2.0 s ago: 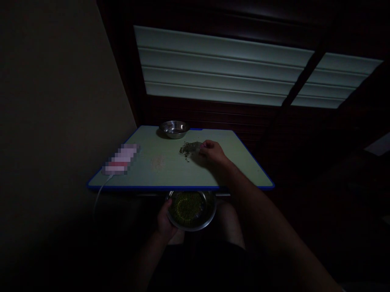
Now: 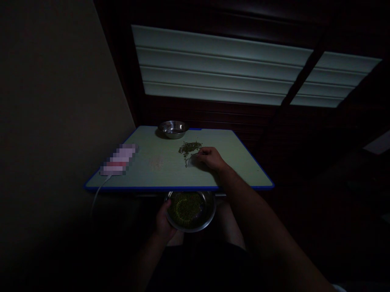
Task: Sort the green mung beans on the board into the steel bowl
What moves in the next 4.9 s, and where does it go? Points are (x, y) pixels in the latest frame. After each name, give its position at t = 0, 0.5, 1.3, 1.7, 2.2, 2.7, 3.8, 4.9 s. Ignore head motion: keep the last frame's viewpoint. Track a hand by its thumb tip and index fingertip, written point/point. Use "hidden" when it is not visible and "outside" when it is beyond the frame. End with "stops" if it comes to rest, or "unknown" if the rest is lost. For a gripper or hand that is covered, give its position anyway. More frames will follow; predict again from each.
clear plastic scraper: (192, 160) (192, 158) (192, 160) (191, 160) (188, 165) (187, 176) (196, 152) (189, 157)
right hand: (197, 157)/(198, 158) (197, 157)/(197, 158) (197, 158)/(198, 159) (196, 159)/(197, 160) (193, 164)/(196, 164) (196, 178)/(197, 177) (201, 152)/(200, 152) (196, 158)/(197, 159)

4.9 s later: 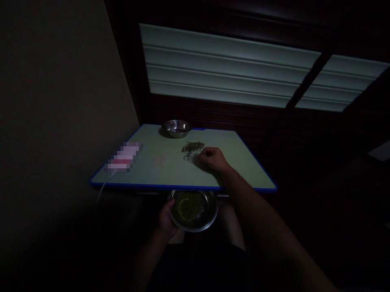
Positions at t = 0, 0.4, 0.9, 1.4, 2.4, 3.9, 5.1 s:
clear plastic scraper: (193, 156) (205, 153) (205, 154) (197, 157) (195, 158) (178, 150) (195, 148)
right hand: (200, 157)/(201, 158) (209, 150)/(211, 153) (209, 154)/(210, 154) (204, 160)/(205, 159) (198, 161)/(202, 163) (184, 152)/(186, 157) (202, 151)/(201, 151)

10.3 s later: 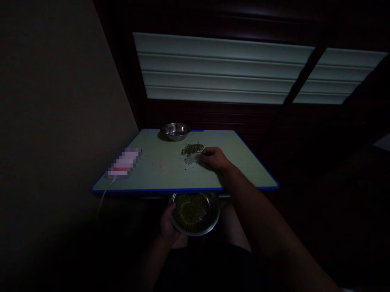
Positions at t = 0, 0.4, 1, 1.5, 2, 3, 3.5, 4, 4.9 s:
clear plastic scraper: (193, 158) (191, 159) (193, 155) (187, 154) (185, 160) (197, 160) (187, 173) (185, 179) (204, 145)
right hand: (200, 157)/(202, 158) (199, 158)/(200, 159) (200, 157)/(199, 158) (192, 156)/(192, 156) (192, 159)/(191, 159) (205, 165)/(203, 159) (197, 178)/(192, 169) (197, 184)/(191, 177) (211, 148)/(210, 147)

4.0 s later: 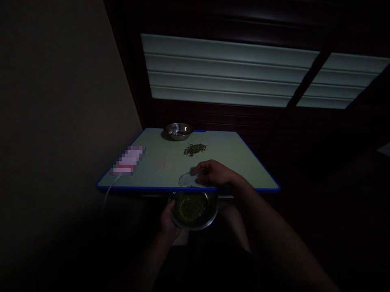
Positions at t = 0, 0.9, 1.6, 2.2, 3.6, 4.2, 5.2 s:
clear plastic scraper: (187, 178) (207, 145) (207, 148) (204, 151) (201, 155) (210, 156) (205, 157)
right hand: (198, 183)/(193, 176) (213, 148)/(212, 148) (214, 151)/(212, 150) (211, 153)/(210, 152) (209, 157)/(206, 154) (215, 153)/(213, 153) (211, 157)/(210, 159)

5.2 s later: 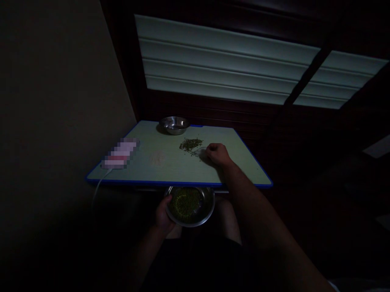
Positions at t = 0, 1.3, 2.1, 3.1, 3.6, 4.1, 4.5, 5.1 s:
clear plastic scraper: (201, 152) (196, 152) (191, 160) (198, 165) (187, 169) (183, 175) stops
right hand: (207, 152)/(206, 154) (200, 150)/(201, 153) (197, 158)/(200, 160) (203, 171)/(201, 162) (194, 174)/(188, 165) (192, 178)/(183, 169) (193, 181)/(184, 172) (189, 178)/(179, 171)

